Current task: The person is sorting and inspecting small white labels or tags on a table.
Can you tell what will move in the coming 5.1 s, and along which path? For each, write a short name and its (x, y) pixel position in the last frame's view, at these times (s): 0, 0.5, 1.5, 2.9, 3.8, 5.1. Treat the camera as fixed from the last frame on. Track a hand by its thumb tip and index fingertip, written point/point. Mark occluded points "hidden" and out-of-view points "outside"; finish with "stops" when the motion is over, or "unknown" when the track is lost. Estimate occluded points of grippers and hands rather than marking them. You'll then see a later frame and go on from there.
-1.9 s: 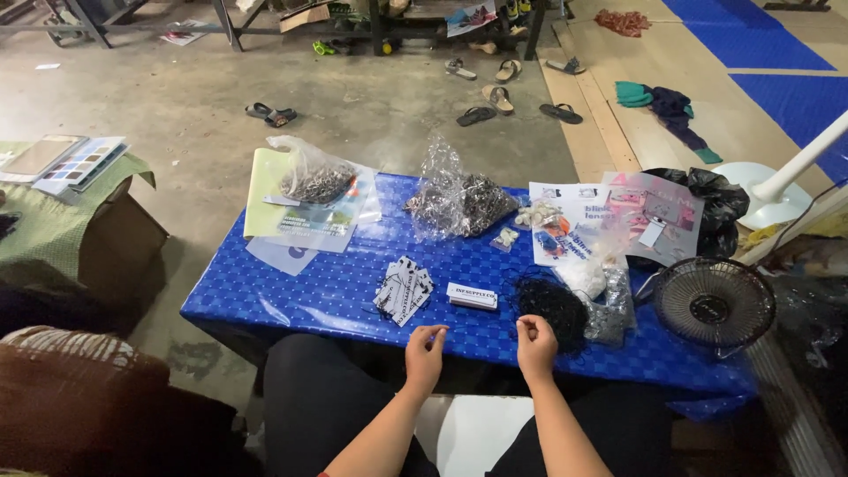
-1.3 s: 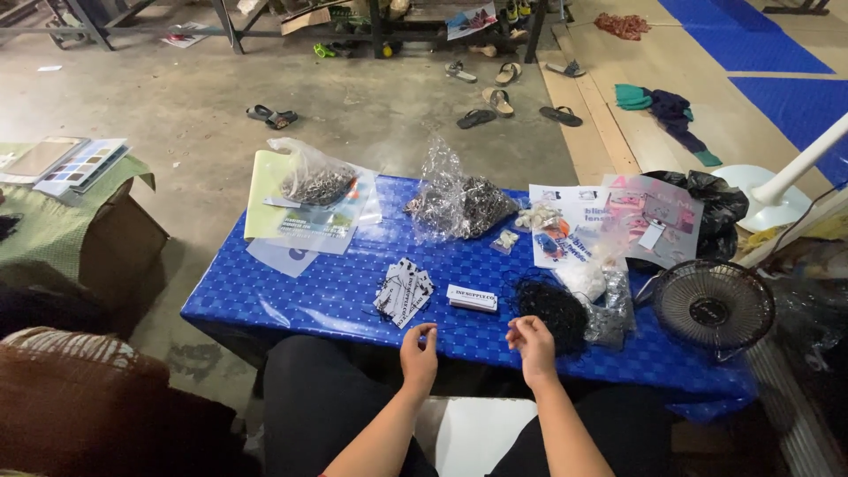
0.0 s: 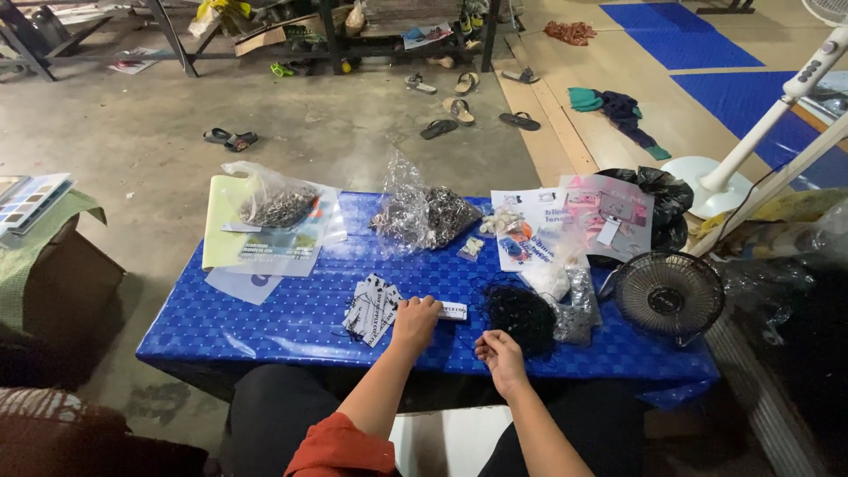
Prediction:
white printed tag: (447, 309) (447, 309) (446, 310) (419, 369) (435, 373) (437, 378)
left hand: (430, 327)/(438, 308) (434, 317)/(436, 310) (429, 311)/(433, 310) (416, 364)/(413, 338) (431, 366)/(432, 353) (430, 373)/(440, 348)
right hand: (485, 332)/(483, 337) (482, 332)/(480, 336) (483, 333)/(480, 337) (458, 347)/(457, 344) (445, 339)/(442, 342) (444, 354)/(444, 353)

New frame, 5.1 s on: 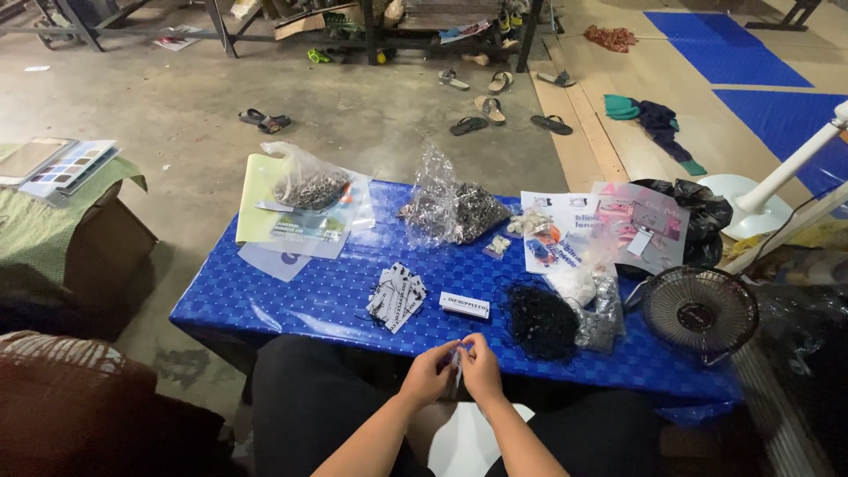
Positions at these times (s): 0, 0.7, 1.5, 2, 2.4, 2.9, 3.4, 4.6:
white printed tag: (454, 371) (453, 356) (435, 342) (418, 347) (419, 348) (443, 359) (451, 362) (460, 372)
left hand: (449, 365)/(460, 342) (454, 356)/(459, 349) (441, 333)/(443, 344) (413, 325)/(418, 339) (416, 323)/(422, 339) (442, 343)/(447, 345) (446, 346)/(442, 346) (451, 348)/(445, 348)
right hand: (462, 348)/(463, 347) (456, 348)/(455, 352) (478, 336)/(478, 343) (503, 330)/(499, 332) (507, 331)/(504, 331) (441, 350)/(439, 352) (442, 358)/(445, 354) (450, 345)/(446, 357)

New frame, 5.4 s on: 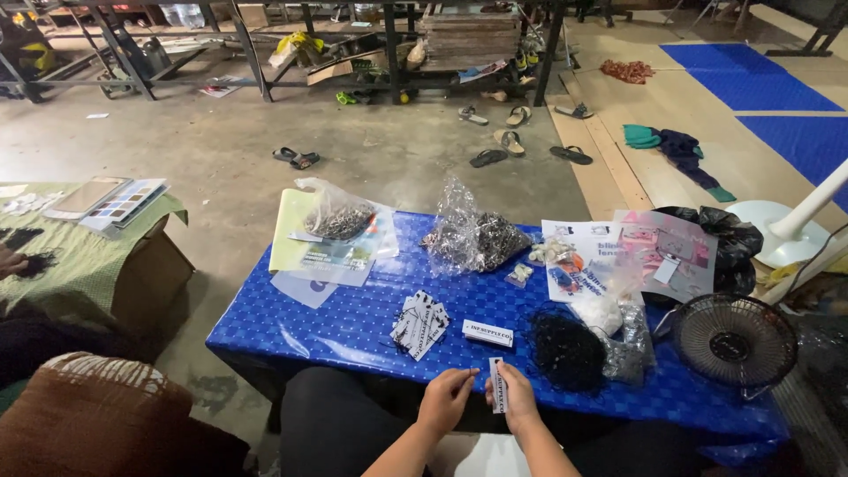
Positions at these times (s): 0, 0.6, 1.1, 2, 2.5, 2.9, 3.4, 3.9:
white printed tag: (498, 386) (510, 374) (519, 374) (507, 380) (498, 367) (497, 381) (495, 399) (494, 418)
left hand: (472, 380)/(478, 371) (475, 388)/(480, 385) (472, 408)/(485, 395) (478, 396)/(483, 400) (480, 411)/(489, 412) (492, 418)/(491, 420) (490, 414)/(495, 410) (482, 394)/(490, 389)
right hand: (499, 362)/(493, 372) (514, 357)/(501, 351) (513, 357)/(507, 358) (502, 374)/(504, 367) (503, 369)/(501, 362) (498, 386)/(487, 384) (487, 403)/(483, 400) (490, 398)/(489, 400)

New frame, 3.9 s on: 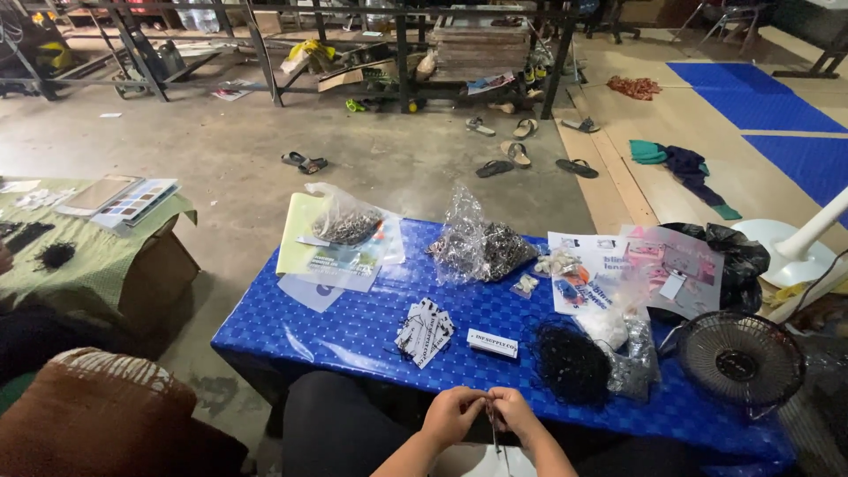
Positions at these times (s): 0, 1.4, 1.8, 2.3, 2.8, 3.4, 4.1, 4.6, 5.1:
white printed tag: (494, 427) (468, 391) (480, 368) (473, 364) (426, 340) (418, 332) stops
left hand: (483, 401)/(491, 397) (458, 393)/(473, 382) (475, 395)/(484, 386) (465, 384)/(466, 380) (432, 359)/(432, 362) (417, 356)/(404, 338) (449, 379)/(457, 376) (446, 380)/(454, 380) (468, 404)/(476, 377)
right hand: (490, 406)/(489, 409) (477, 398)/(482, 396) (483, 389)/(486, 389) (485, 386)/(483, 386) (488, 387)/(484, 390) (487, 388)/(482, 389) (543, 372)/(539, 366) (552, 382)/(548, 378) (496, 391)/(489, 389)

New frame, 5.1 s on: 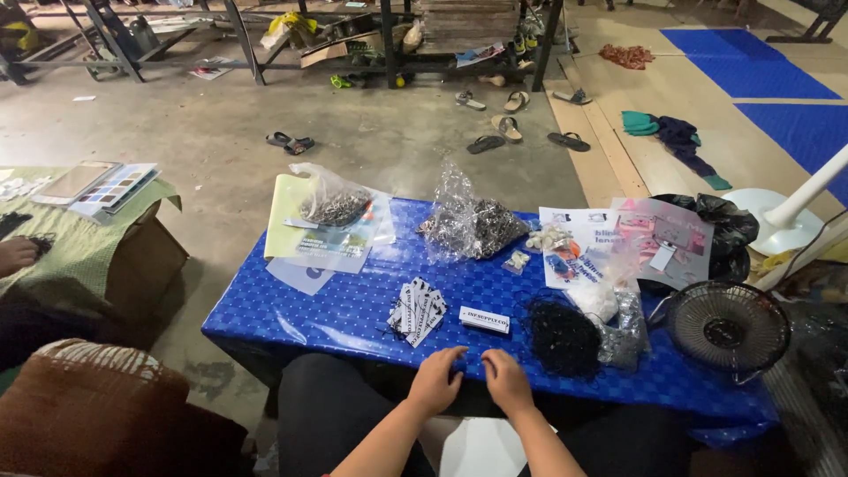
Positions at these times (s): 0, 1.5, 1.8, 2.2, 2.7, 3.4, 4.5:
left hand: (459, 374)/(467, 348) (457, 365)/(453, 367) (456, 364)/(453, 365) (453, 368)/(458, 355) (450, 362)/(453, 360) (449, 361)/(451, 360) (430, 347)/(429, 345)
right hand: (487, 361)/(480, 359) (486, 366)/(479, 364) (486, 366)/(479, 364) (488, 359)/(482, 357) (485, 367)/(478, 366) (514, 356)/(509, 343) (542, 357)/(539, 356)

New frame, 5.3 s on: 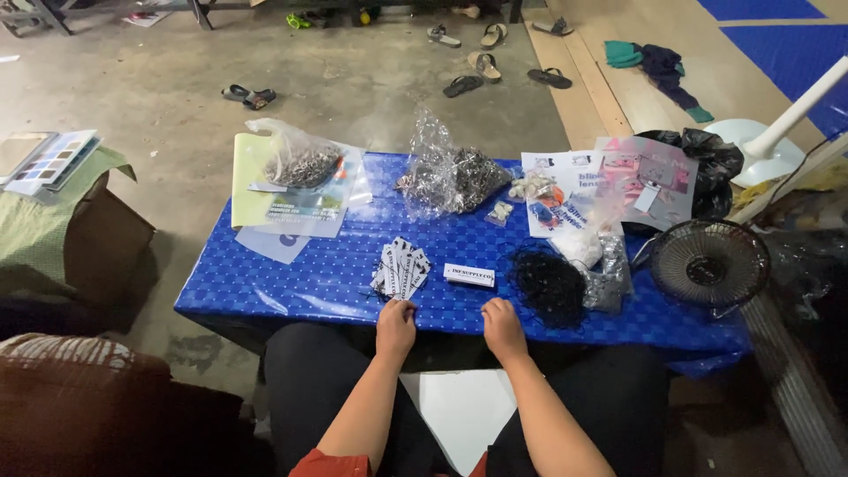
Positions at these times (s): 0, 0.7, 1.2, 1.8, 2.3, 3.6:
white printed tag: (469, 273) (469, 273) (469, 273) (466, 276) (464, 274) (448, 332)
left hand: (412, 313)/(416, 310) (455, 317)/(452, 314) (471, 309)/(472, 308) (453, 270)/(438, 266) (446, 271)/(439, 268) (440, 311)/(443, 301)
right hand: (485, 312)/(483, 311) (460, 327)/(457, 302) (472, 314)/(472, 306) (474, 313)/(475, 309) (470, 313)/(470, 309) (474, 306)/(475, 308)

